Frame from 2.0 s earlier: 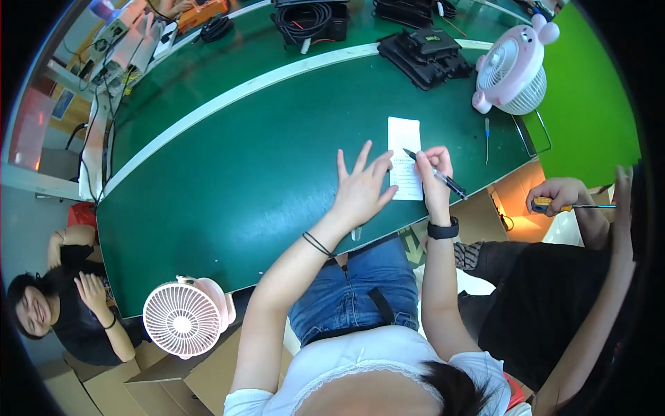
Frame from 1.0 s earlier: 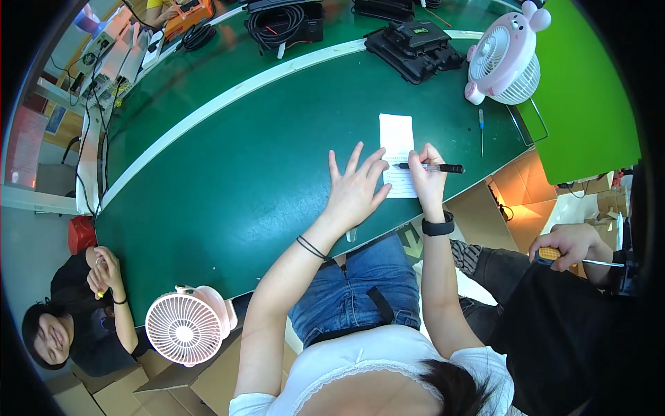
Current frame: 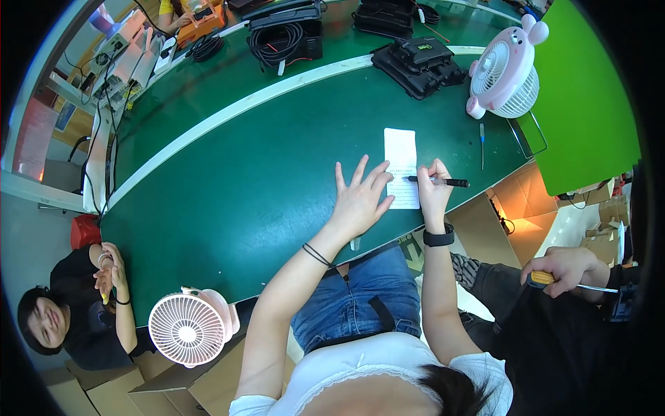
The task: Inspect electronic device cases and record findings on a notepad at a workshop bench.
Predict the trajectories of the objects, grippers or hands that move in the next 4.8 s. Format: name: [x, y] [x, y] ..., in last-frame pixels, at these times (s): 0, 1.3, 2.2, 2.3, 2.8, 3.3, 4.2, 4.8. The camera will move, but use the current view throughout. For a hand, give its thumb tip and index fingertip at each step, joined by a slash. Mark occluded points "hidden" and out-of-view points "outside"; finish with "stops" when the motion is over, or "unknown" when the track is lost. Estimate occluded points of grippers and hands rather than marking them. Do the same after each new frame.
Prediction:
black pen: [441, 181] [453, 186] [440, 186] [442, 185] [435, 181] [434, 182] [436, 144] [438, 150]
small white notepad: [401, 167] [400, 165] [402, 155] [401, 156] [401, 158] [402, 158] [410, 152] [410, 152]
left hand: [390, 198]/[388, 178] [390, 194]/[388, 177] [394, 201]/[398, 189] [394, 200]/[399, 187] [393, 203]/[401, 190] [394, 203]/[401, 190] [393, 203]/[405, 179] [322, 124]/[311, 99]
right hand: [421, 165]/[429, 179] [440, 162]/[445, 181] [413, 164]/[424, 171] [415, 162]/[425, 171] [407, 164]/[418, 175] [407, 166]/[418, 176] [443, 158]/[439, 137] [422, 178]/[421, 169]

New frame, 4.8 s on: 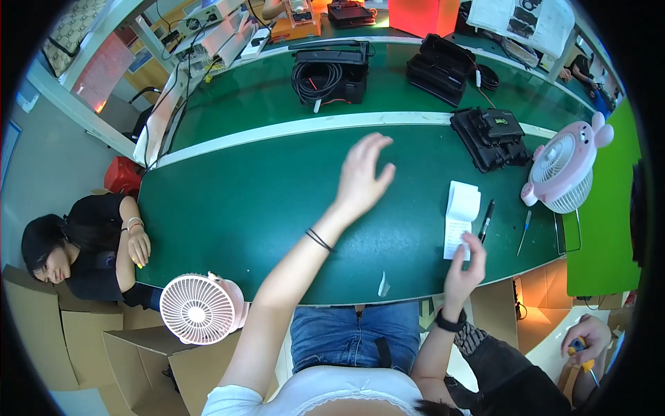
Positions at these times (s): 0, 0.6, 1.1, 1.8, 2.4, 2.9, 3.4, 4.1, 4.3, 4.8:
black hinged case with solar panel: [337, 71] [324, 69] [320, 75] [355, 225] [363, 228] [373, 213] [376, 215] [358, 237] [360, 227] [357, 226]
coiled black cable: [316, 80] [305, 80] [300, 90] [329, 267] [332, 278] [251, 251] [249, 267] stops
left hand: [390, 168]/[387, 141] [322, 104]/[310, 78] [315, 107]/[301, 87] [342, 278]/[343, 249] [352, 297]/[353, 278] [265, 256]/[258, 240] [277, 288]/[259, 280] [329, 202]/[330, 178] [316, 177]/[307, 149] [326, 298]/[346, 289]
right hand: [462, 247]/[464, 238] [388, 264]/[388, 254] [388, 256]/[388, 249] [389, 265]/[412, 229] [406, 242]/[423, 221] [406, 236]/[420, 206] [408, 243]/[428, 208] [406, 255]/[420, 213] [402, 257]/[415, 216] [401, 249]/[413, 211]

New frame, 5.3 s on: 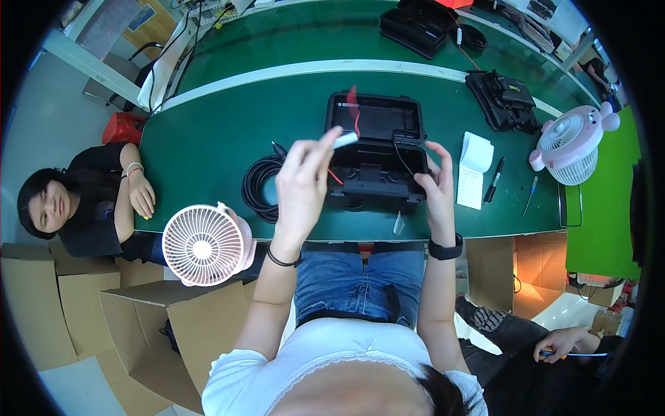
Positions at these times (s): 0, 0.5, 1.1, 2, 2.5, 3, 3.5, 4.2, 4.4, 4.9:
black hinged case with solar panel: [376, 154] [376, 165] [377, 160] [373, 161] [366, 167] [362, 161] [362, 154] stops
left hand: [328, 157]/[338, 135] [380, 225]/[382, 187] [373, 220]/[369, 173] [349, 209]/[344, 186] [340, 188]/[312, 172] [334, 181]/[324, 156] [339, 180]/[326, 165] [321, 167]/[318, 162] [318, 164]/[295, 133] [336, 160]/[298, 124]
right hand: [417, 176]/[427, 142] [441, 156]/[449, 136] [433, 156]/[434, 128] [430, 162]/[429, 139] [389, 210]/[417, 161] [392, 193]/[409, 161] [395, 184]/[419, 171] [396, 173]/[403, 154] [399, 170]/[416, 139] [398, 160]/[420, 128]

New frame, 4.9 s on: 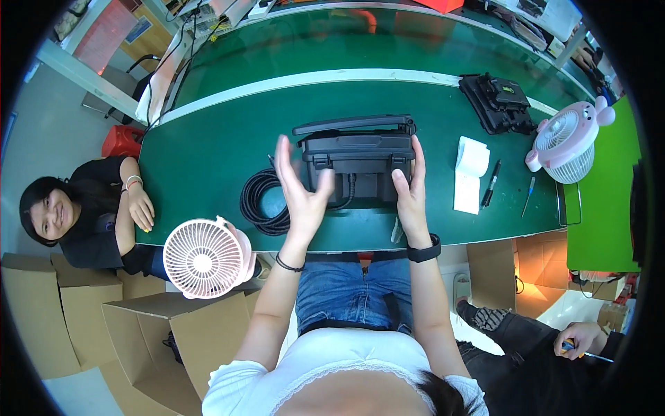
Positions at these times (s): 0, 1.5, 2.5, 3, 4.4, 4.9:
black pen: [492, 184] [492, 184] [492, 184] [492, 184] [508, 183] [507, 202]
small white notepad: [470, 175] [470, 175] [470, 175] [470, 175] [464, 187] [453, 184]
black hinged case with solar panel: [356, 161] [353, 182] [356, 226] [329, 147] [153, 174] [153, 174]
left hand: [333, 172]/[295, 136] [292, 204]/[293, 160] [343, 266]/[303, 221] [329, 193]/[273, 160] [434, 250]/[454, 217] [430, 243]/[453, 220]
right hand: [394, 170]/[416, 137] [418, 182]/[419, 181] [423, 200]/[426, 202] [435, 182]/[431, 166] [508, 200]/[509, 192] [519, 213]/[517, 209]

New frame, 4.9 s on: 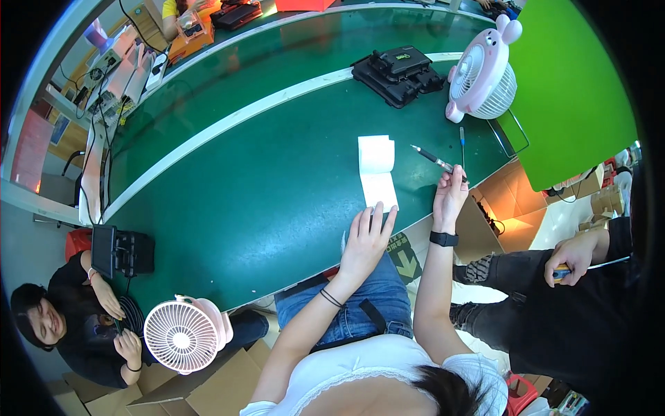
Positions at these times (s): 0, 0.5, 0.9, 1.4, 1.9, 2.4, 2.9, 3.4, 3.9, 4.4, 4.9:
black pen: [441, 163] [433, 172] [410, 183] [414, 192] [417, 189] [414, 186] [412, 186] [418, 186] [416, 187] [411, 181] [421, 186]
right hand: [459, 167]/[455, 164] [451, 166]/[431, 150] [424, 167]/[400, 173] [376, 182]/[388, 184] [384, 178]/[395, 189] [385, 179]/[394, 188] [386, 180]/[396, 188] [390, 176]/[399, 185] [391, 181]/[400, 188] [394, 174]/[405, 182] [392, 179]/[402, 187]

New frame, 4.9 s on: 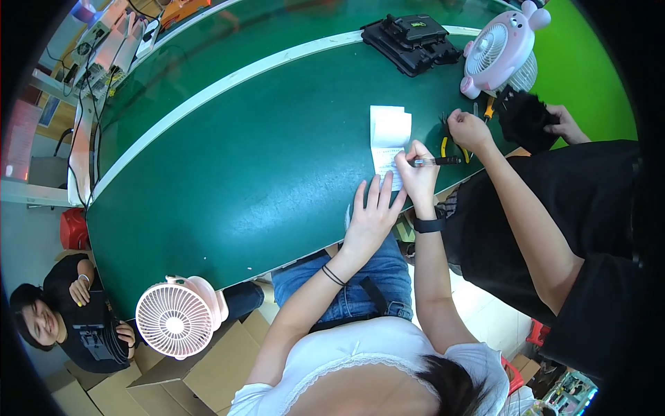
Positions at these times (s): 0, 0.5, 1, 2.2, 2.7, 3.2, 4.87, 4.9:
black pen: [433, 161] [434, 161] [432, 163] [435, 164] [440, 162] [441, 173] [429, 165] [429, 165]

